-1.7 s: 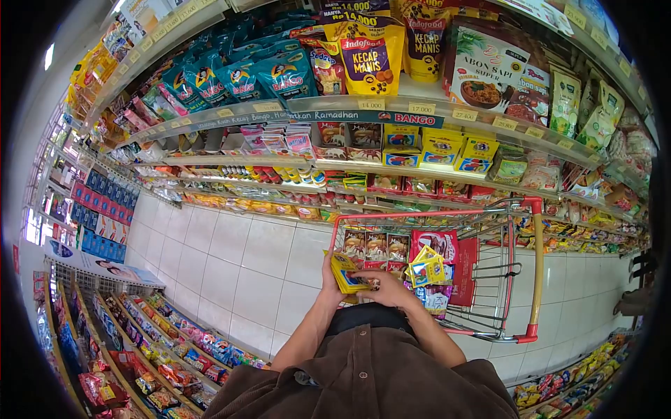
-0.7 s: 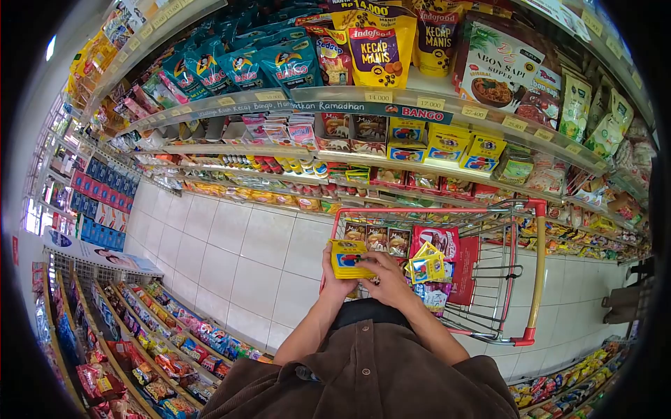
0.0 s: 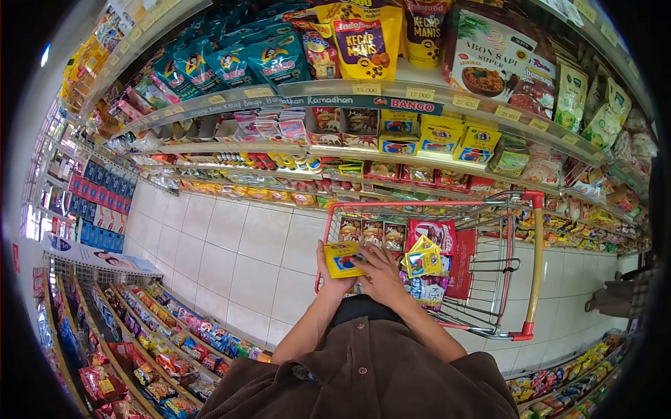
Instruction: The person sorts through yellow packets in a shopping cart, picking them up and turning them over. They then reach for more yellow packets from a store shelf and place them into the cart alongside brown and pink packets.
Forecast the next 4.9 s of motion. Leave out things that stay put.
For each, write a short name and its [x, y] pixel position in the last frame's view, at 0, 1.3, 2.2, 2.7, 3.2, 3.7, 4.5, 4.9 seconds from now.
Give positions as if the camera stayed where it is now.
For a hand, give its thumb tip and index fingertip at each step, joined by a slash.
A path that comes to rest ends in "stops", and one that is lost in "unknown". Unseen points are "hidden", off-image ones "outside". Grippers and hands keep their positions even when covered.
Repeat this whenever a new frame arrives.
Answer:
stack of yellow packets: [344, 260] [341, 276] [370, 264] [359, 251] [303, 237] [250, 218] [258, 208] [264, 212]
yellow packet with blue picture: [424, 263] [420, 257] [379, 237] hidden hidden hidden hidden hidden
yellow packet with blue picture: [423, 245] [423, 245] [423, 245] [423, 245] [423, 244] [308, 207] hidden hidden
left hand: [321, 243]/[346, 239] [321, 255]/[334, 257] [360, 229]/[378, 233] [345, 225]/[367, 228] [282, 216]/[307, 213] [241, 197]/[256, 199] [250, 186]/[264, 186] [256, 189]/[275, 191]
right hand: [361, 276]/[355, 253] [430, 258]/[440, 259] [382, 237]/[382, 229] [388, 246]/[394, 238] [408, 252]/[437, 246] [296, 221]/[311, 212] [257, 208]/[265, 209] [269, 219]/[278, 214]

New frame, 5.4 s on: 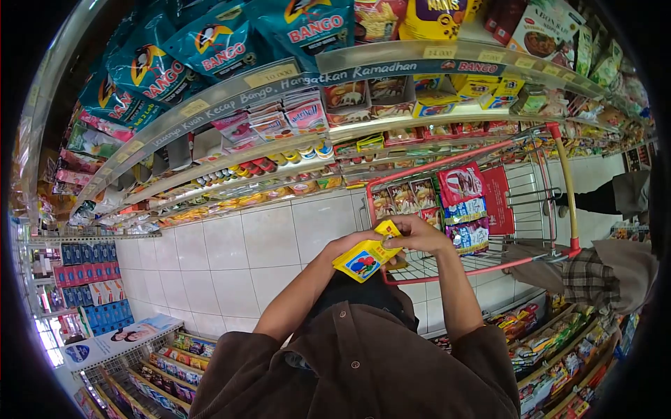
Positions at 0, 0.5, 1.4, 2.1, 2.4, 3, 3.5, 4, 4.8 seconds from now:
stack of yellow packets: [367, 252] [395, 247] [394, 260] stops
left hand: [383, 232]/[395, 240] [390, 227]/[400, 227] [301, 290]/[298, 292] [305, 297]/[303, 300] [302, 303]/[302, 305] [300, 308]/[304, 308] stops
right hand: [386, 243]/[379, 232] [408, 245]/[405, 238] [412, 266]/[403, 263] [394, 263]/[394, 261] [398, 270]/[394, 256] [395, 270]/[392, 260] [403, 273]/[395, 260] [403, 270]/[397, 257] [400, 257]/[400, 257]

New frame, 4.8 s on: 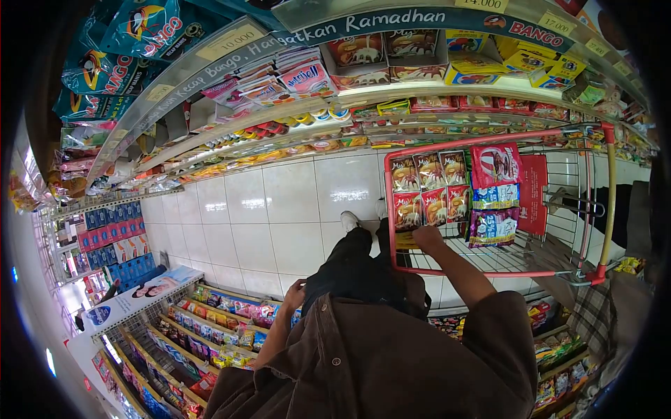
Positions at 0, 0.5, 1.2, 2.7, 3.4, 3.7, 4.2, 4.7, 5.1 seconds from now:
stack of yellow packets: [406, 241] [404, 240] [403, 240] [338, 260] [323, 255] [322, 256] [319, 253] [332, 259] [333, 258]
red wire shopping cart: [497, 204] [497, 204] [497, 204] [436, 216] [402, 230] [389, 228] stops
left hand: [307, 284]/[309, 279] [309, 287]/[310, 283] [380, 223]/[375, 216] [319, 240]/[309, 226] [287, 243]/[278, 235] [280, 241]/[271, 232] [327, 264]/[322, 249] [334, 267]/[323, 246] [335, 264]/[324, 244]
right hand: [417, 238]/[418, 237] [413, 239]/[414, 241] [413, 235]/[415, 237] [365, 271]/[370, 267] [338, 253]/[340, 252] [337, 248]/[336, 250] [332, 250]/[337, 248] [337, 250]/[343, 251] [338, 247]/[344, 248]

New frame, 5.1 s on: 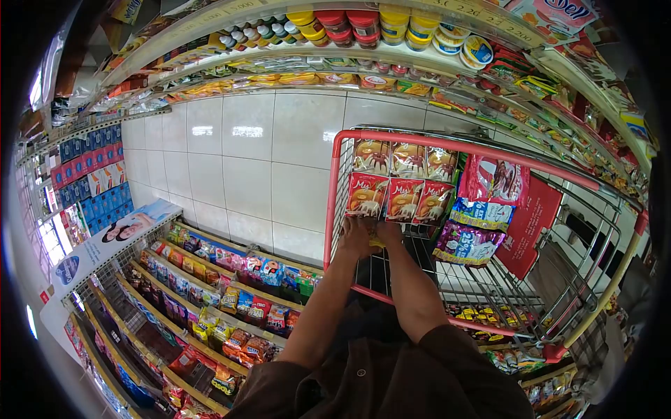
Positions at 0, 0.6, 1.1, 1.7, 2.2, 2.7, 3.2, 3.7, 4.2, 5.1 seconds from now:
stack of yellow packets: [372, 238] [369, 233] [376, 233] [375, 235] [362, 233] [358, 238] stops
left hand: [378, 249]/[365, 218] [378, 252]/[369, 224] [372, 237]/[360, 223] [372, 238]/[366, 223] [341, 283]/[357, 272] [308, 323]/[312, 317] [322, 329]/[325, 322] [322, 328]/[325, 322] [324, 321]/[328, 316] [320, 321]/[326, 318]
right hand: [378, 222]/[382, 223] [378, 224]/[385, 222] [380, 222]/[383, 216] [376, 228]/[377, 225] [372, 224]/[369, 227] [371, 245]/[373, 230] [371, 247]/[372, 232] [369, 237]/[368, 227] [405, 257]/[397, 244] [410, 252]/[406, 241]

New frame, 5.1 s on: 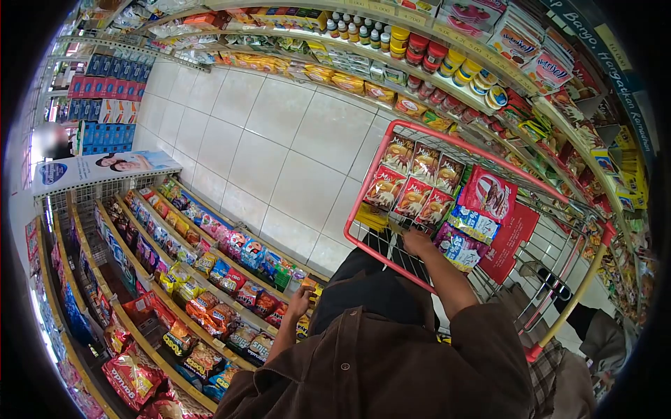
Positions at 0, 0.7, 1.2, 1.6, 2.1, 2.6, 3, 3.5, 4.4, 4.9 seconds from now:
stack of yellow packets: [372, 218] [374, 218] [394, 224] stops
red wire shopping cart: [475, 223] [475, 223] [475, 223] [484, 232] [495, 220] [490, 213] stops
left hand: [308, 290]/[314, 289] [310, 289]/[314, 288] [322, 253]/[318, 245] [358, 207]/[361, 190] [369, 193]/[363, 186] [361, 202]/[358, 193] [361, 207]/[360, 199] stops
right hand: [408, 242]/[405, 234] [401, 243]/[395, 226] [415, 230]/[409, 226] [482, 241]/[480, 234] [596, 235]/[598, 227] [624, 195]/[633, 185] [633, 182]/[639, 175] [641, 199]/[645, 194] stops

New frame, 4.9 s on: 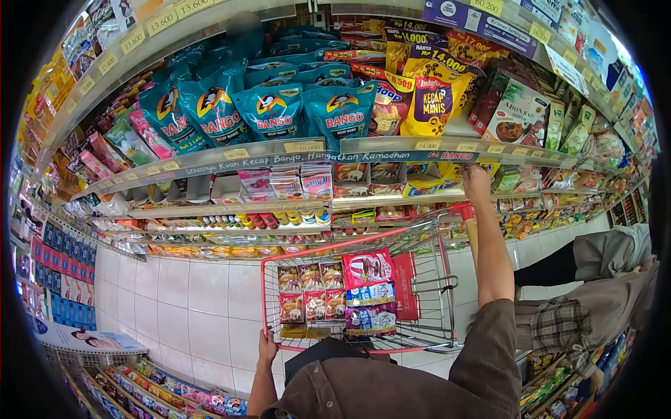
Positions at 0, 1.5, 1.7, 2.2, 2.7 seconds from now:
small bunch of yellow packets: [454, 171] [418, 234] [341, 279] [301, 303] [310, 308]
left hand: [270, 331]/[270, 327] [282, 311]/[279, 303] [309, 304]/[309, 291] [295, 312]/[293, 306] [300, 310]/[292, 302]
right hand: [466, 171]/[464, 167] [447, 230]/[449, 227] [359, 270]/[359, 266] [318, 304]/[316, 300] [323, 307]/[323, 300]

